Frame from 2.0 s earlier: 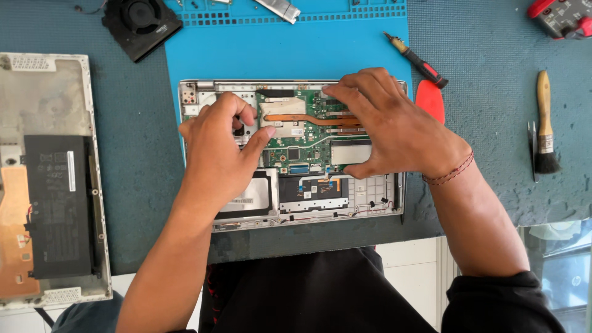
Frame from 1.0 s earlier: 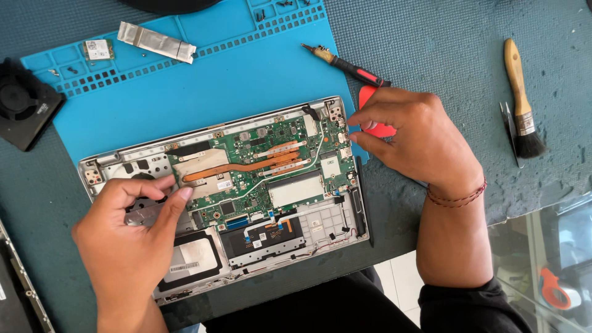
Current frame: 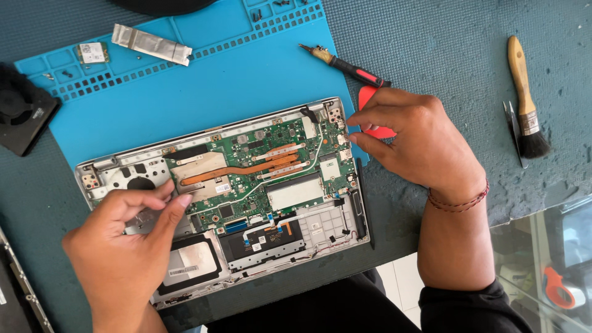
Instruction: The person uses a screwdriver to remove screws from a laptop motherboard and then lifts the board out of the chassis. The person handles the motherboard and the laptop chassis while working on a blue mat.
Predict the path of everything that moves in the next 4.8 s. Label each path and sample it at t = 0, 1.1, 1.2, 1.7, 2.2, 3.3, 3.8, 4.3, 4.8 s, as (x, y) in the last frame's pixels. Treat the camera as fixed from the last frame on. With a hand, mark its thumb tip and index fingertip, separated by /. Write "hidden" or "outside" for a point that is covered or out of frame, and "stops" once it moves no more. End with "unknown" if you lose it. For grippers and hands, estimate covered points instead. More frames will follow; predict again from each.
black and red screwdriver: (350, 68) (344, 64) (348, 67) (397, 61) (444, 108) (365, 113) (354, 111) stops
left hand: (182, 194)/(165, 206) (205, 239)/(177, 217) (208, 237)/(179, 216) (214, 232)/(206, 208) (303, 187)/(292, 172) (324, 126)/(326, 105) (323, 124)/(323, 116) (325, 126)/(321, 106) (319, 122)/(324, 106)
right hand: (351, 136)/(348, 123) (359, 77)/(362, 62) (363, 82)/(364, 64) (413, 67)/(417, 57) (453, 91)/(477, 63) (363, 107)/(361, 72) (331, 103)/(338, 77) (351, 98)/(351, 60) (331, 107)/(337, 80)

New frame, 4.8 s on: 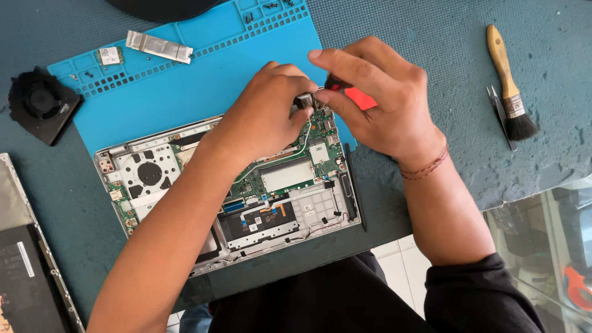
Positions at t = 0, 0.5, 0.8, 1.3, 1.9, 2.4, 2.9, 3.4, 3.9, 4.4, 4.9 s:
right hand: (315, 84)/(316, 57) (330, 82)/(324, 51) (326, 82)/(331, 54) (341, 85)/(325, 55) (323, 85)/(325, 50) (340, 86)/(327, 56) (325, 85)/(331, 52) (343, 88)/(335, 53) (330, 81)/(336, 50) (315, 88)/(334, 53) (334, 77)/(342, 44)

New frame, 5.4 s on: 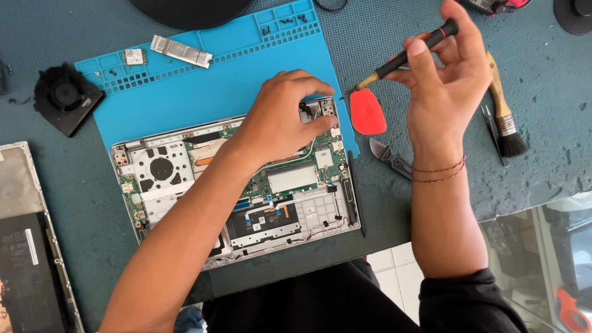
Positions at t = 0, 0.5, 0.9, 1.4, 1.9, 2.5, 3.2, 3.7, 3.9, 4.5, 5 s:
black and red screwdriver: (400, 60) (388, 65) (385, 74) (374, 73) (357, 86) (380, 74) (363, 94) (340, 91) (337, 96) (345, 98) (349, 94)
small black screw: (341, 98) (333, 94) (328, 96) (292, 81) (246, 49) (237, 49) stops
left hand: (337, 122)/(335, 95) (334, 100)/(331, 98) (328, 99)/(325, 103) (297, 84)/(296, 81) (238, 48)/(242, 52) (317, 112)/(320, 94) (326, 125)/(327, 99) (326, 119)/(322, 99) (328, 119)/(322, 102) (328, 120)/(324, 99) (326, 119)/(322, 104)
right hand: (416, 40)/(445, 8) (403, 43)/(420, 28) (396, 46)/(417, 56) (381, 56)/(397, 60) (358, 72)/(376, 68) (392, 49)/(413, 51) (357, 81)/(377, 68) (325, 86)/(344, 79) (340, 96)/(339, 86) (346, 95)/(350, 83) (330, 88)/(352, 83)

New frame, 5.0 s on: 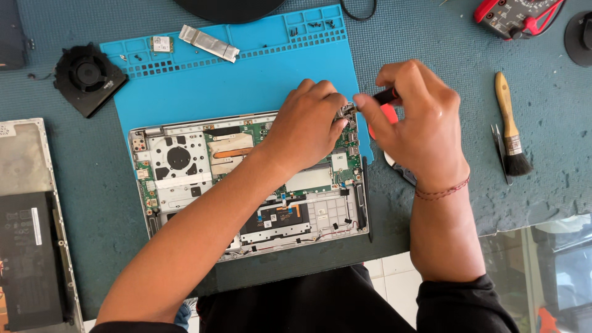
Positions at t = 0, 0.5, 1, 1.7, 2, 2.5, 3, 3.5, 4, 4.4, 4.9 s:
black and red screwdriver: (377, 100) (376, 102) (380, 100) (380, 103) (380, 101) (384, 100) (402, 86) (398, 79) (402, 79) (400, 81) (400, 95)
small black screw: hidden hidden hidden hidden hidden hidden (346, 104) (348, 100) (263, 45) stops
left hand: (345, 123)/(342, 108) (346, 123)/(344, 105) (346, 122)/(345, 102) (346, 123)/(345, 104) (345, 122)/(344, 102) (346, 122)/(345, 104) (350, 122)/(350, 96) (348, 105)/(347, 106) (254, 47)/(257, 45) (241, 54)/(257, 60) (355, 137)/(357, 102)
right hand: (359, 93)/(382, 90) (378, 96)/(382, 90) (369, 92)/(389, 90) (382, 98)/(390, 92) (381, 95)/(393, 91) (369, 90)/(396, 93) (408, 67)/(431, 69) (404, 56)/(423, 64) (406, 56)/(426, 63) (404, 61)/(424, 68) (399, 77)/(422, 83)

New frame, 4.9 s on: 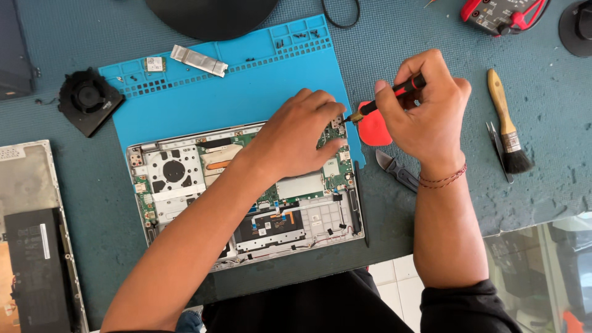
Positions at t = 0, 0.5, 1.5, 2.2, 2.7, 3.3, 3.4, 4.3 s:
black and red screwdriver: (384, 100) (380, 102) (376, 103) (358, 113) (365, 110) stops
left hand: (343, 143)/(344, 109) (337, 133)/(341, 124) (334, 130)/(342, 125) (334, 128)/(339, 125) stops
right hand: (382, 82)/(403, 87) (373, 87)/(394, 91) (370, 85)/(392, 92) (350, 115)/(356, 107) (362, 97)/(375, 97) (372, 113)/(367, 100) (346, 103)/(372, 97) (354, 97)/(374, 93)

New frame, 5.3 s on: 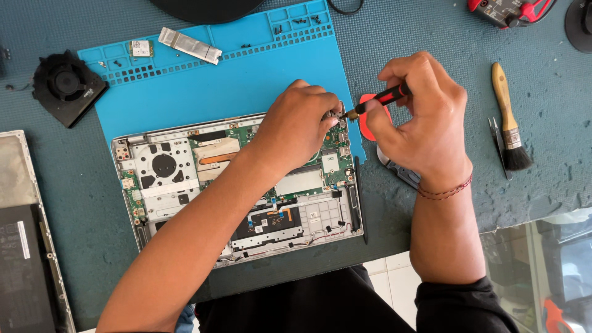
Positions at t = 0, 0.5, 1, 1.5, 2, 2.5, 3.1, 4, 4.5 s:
black and red screwdriver: (376, 102) (377, 101) (377, 102) (377, 101) (380, 99) (400, 78) (391, 83) (388, 70) (383, 64)
small black screw: hidden hidden hidden hidden (339, 117) (343, 104) (248, 50) (245, 51) (243, 52)
left hand: (334, 122)/(337, 117) (335, 120)/(337, 117) (335, 121)/(337, 118) (334, 122)/(338, 117) (336, 121)/(339, 114) (342, 111)/(343, 109) (242, 59)/(247, 60) (272, 79)/(271, 62) (338, 131)/(337, 108)
right hand: (377, 99)/(384, 83) (367, 85)/(387, 83) (380, 99)/(385, 81) (384, 100)/(389, 80) (383, 90)/(396, 78) (413, 56)/(430, 60) (396, 64)/(412, 67) (398, 59)/(422, 69) (394, 65)/(382, 58)

